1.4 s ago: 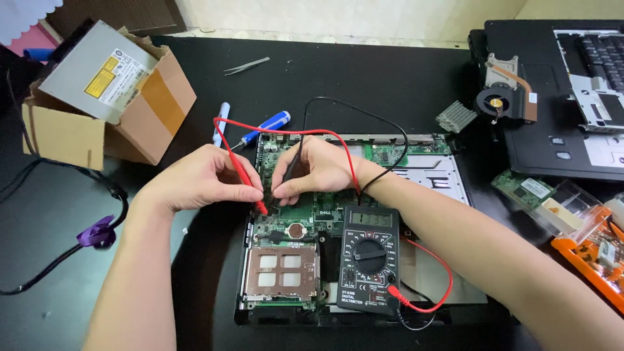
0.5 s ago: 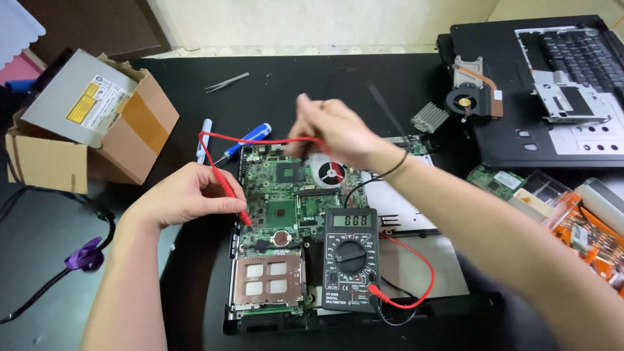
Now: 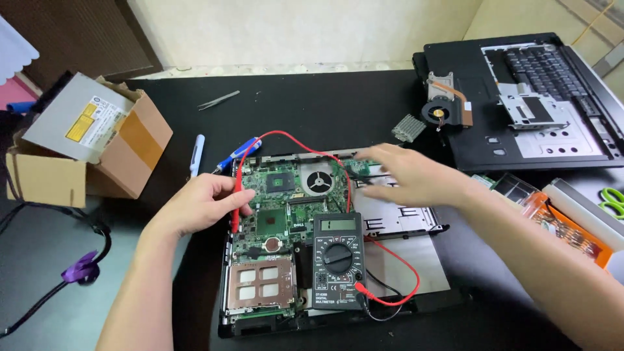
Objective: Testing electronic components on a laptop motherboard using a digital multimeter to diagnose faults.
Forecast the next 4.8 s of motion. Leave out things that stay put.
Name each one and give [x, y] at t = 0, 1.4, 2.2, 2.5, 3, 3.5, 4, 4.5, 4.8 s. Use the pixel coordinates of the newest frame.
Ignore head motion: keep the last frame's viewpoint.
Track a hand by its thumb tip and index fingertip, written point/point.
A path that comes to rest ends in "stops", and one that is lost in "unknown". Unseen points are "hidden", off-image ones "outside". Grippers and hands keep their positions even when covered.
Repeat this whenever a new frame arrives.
black multimeter probe: [375, 183] [368, 194] stops
orange screwdriver bit case with clear lid: [551, 220] [528, 272] [520, 255] stops
small green wireless card: [482, 181] [482, 181] [459, 180] [489, 148] [493, 150] stops
cooling fan with copper heat pipe: [445, 103] [445, 103] [445, 103] [445, 103] [445, 103] [449, 96] [469, 102] stops
small finned silver heatsink: [409, 128] [409, 128] [409, 128] [409, 128] [409, 128] [409, 128] [399, 121] [541, 110] [545, 111]
right hand: [366, 187]/[362, 159] [470, 229]/[496, 195] [474, 187]/[476, 189] [498, 152]/[495, 158] [418, 135]/[421, 104] [443, 110]/[433, 99] [413, 136]/[397, 109] [539, 125]/[524, 96] [574, 181]/[538, 128]

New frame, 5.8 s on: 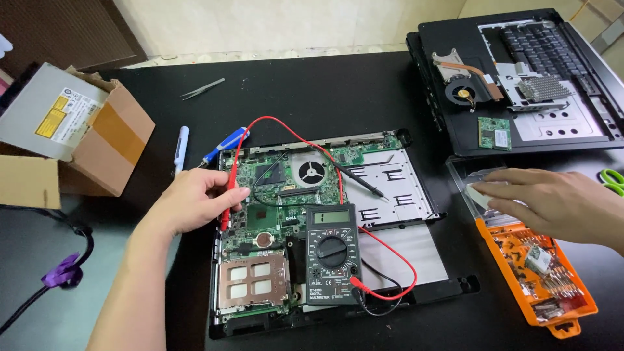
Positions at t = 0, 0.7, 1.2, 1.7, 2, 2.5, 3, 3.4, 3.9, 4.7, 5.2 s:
red multimeter probe: [229, 196] [230, 197] [229, 198] [229, 197] [230, 196] [231, 196] [229, 196] [229, 197] [227, 196] [215, 192] [224, 190]
orange screwdriver bit case with clear lid: [520, 239] [509, 231] stops
long silver-grey bar-shaped part: [587, 214] [587, 214] [587, 183] [548, 167] stops
small modem board with black cable: [539, 258] [539, 258] [539, 258] [539, 258] [517, 246] [517, 206] [526, 132] [515, 71] [485, 74] stops
left hand: [247, 191]/[236, 212] [248, 192]/[236, 212] [247, 191]/[237, 213] [247, 192]/[236, 214] [247, 191]/[236, 212] [249, 190]/[237, 212] [247, 189]/[236, 210] [247, 188]/[236, 210] [243, 190]/[228, 210] [230, 202]/[227, 184] [229, 182]/[229, 178]
right hand: [493, 208]/[474, 184] [588, 235]/[558, 179] [595, 203]/[572, 167] [556, 202]/[545, 188] [570, 237]/[538, 215] [563, 213]/[556, 207] [572, 145]/[565, 139] [558, 72]/[558, 67] [459, 110]/[462, 87] [253, 180]/[248, 179] [311, 175]/[312, 175]

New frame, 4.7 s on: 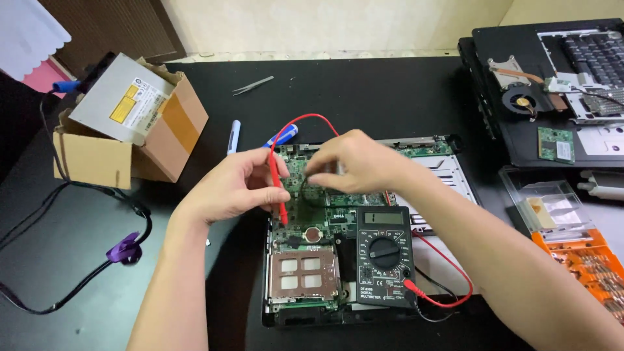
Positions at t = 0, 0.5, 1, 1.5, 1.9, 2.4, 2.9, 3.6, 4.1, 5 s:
red multimeter probe: [278, 189] [283, 188] [284, 192] [283, 189] [286, 190] [286, 190] [288, 188] [288, 191] [299, 185] [316, 196]
black multimeter probe: [387, 181] [407, 186] [410, 188] [359, 174] [325, 197] [329, 197] [329, 195] [329, 193] [346, 180] [344, 179]
left hand: [292, 200]/[288, 183] [289, 181]/[287, 176] [289, 186]/[288, 180] [290, 183]/[287, 178] [292, 183]/[287, 179] [291, 181]/[288, 178] [292, 179]/[289, 176] [293, 183]/[289, 178] [306, 176]/[298, 169] [329, 201]/[322, 187]
right hand: [313, 180]/[307, 179] [371, 179]/[369, 179] [396, 191]/[408, 182] [369, 173]/[364, 173] [324, 200]/[324, 193] [325, 204]/[325, 197] [323, 205]/[322, 196] [320, 208]/[317, 200] [332, 204]/[336, 193] [328, 205]/[337, 197]

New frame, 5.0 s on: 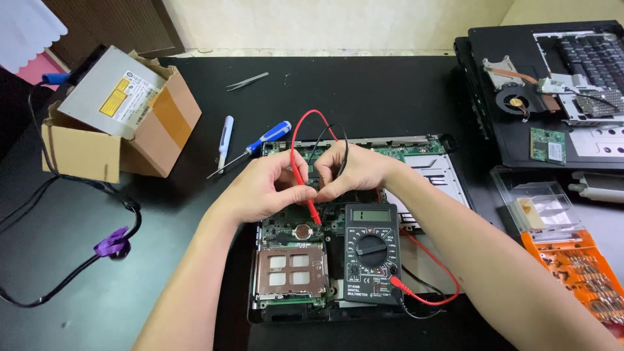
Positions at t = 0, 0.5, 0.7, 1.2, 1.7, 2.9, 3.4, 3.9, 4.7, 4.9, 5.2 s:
red multimeter probe: [305, 192] [305, 190] [305, 191] [308, 190] [349, 183] [354, 234] [270, 184] [296, 194] stops
left hand: [319, 196]/[311, 183] [318, 192]/[309, 182] [318, 192]/[309, 182] [318, 191]/[308, 182] [354, 203]/[346, 205] [375, 248]/[365, 245] [287, 144]/[302, 164] [311, 207]/[303, 183] stops
right hand: [318, 201]/[327, 193] [318, 197]/[331, 191] [315, 192]/[331, 190] [318, 190]/[330, 190] [325, 188]/[335, 186] [316, 184]/[329, 189] [309, 178]/[325, 182] [312, 184]/[326, 184] stops

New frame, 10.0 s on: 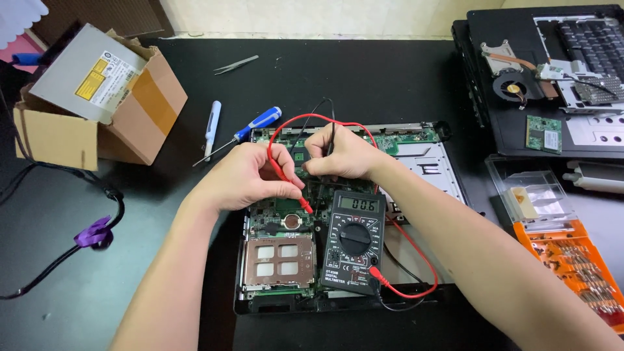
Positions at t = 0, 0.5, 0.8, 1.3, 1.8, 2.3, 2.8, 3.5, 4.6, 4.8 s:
red multimeter probe: [291, 187] [291, 187] [290, 187] [291, 187] [291, 186] [292, 187] [288, 181] [276, 143] [282, 147] [275, 142]
black multimeter probe: [327, 163] [328, 163] [329, 163] [329, 164] [327, 164] [327, 165] [330, 156] [333, 142] stops
left hand: [303, 200]/[295, 183] [305, 198]/[297, 183] [305, 198]/[298, 181] [306, 199]/[298, 183] [305, 198]/[297, 182] [305, 199]/[297, 182] [301, 188]/[293, 171] [287, 143]/[276, 133] [292, 146]/[281, 138] [286, 140]/[273, 132]
right hand: [315, 170]/[322, 171] [311, 170]/[320, 171] [312, 169]/[320, 172] [312, 169]/[319, 172] [313, 169]/[320, 172] [312, 170]/[320, 172] [313, 163]/[323, 164] [331, 130]/[334, 138] [328, 131]/[333, 139] [320, 127]/[330, 138]

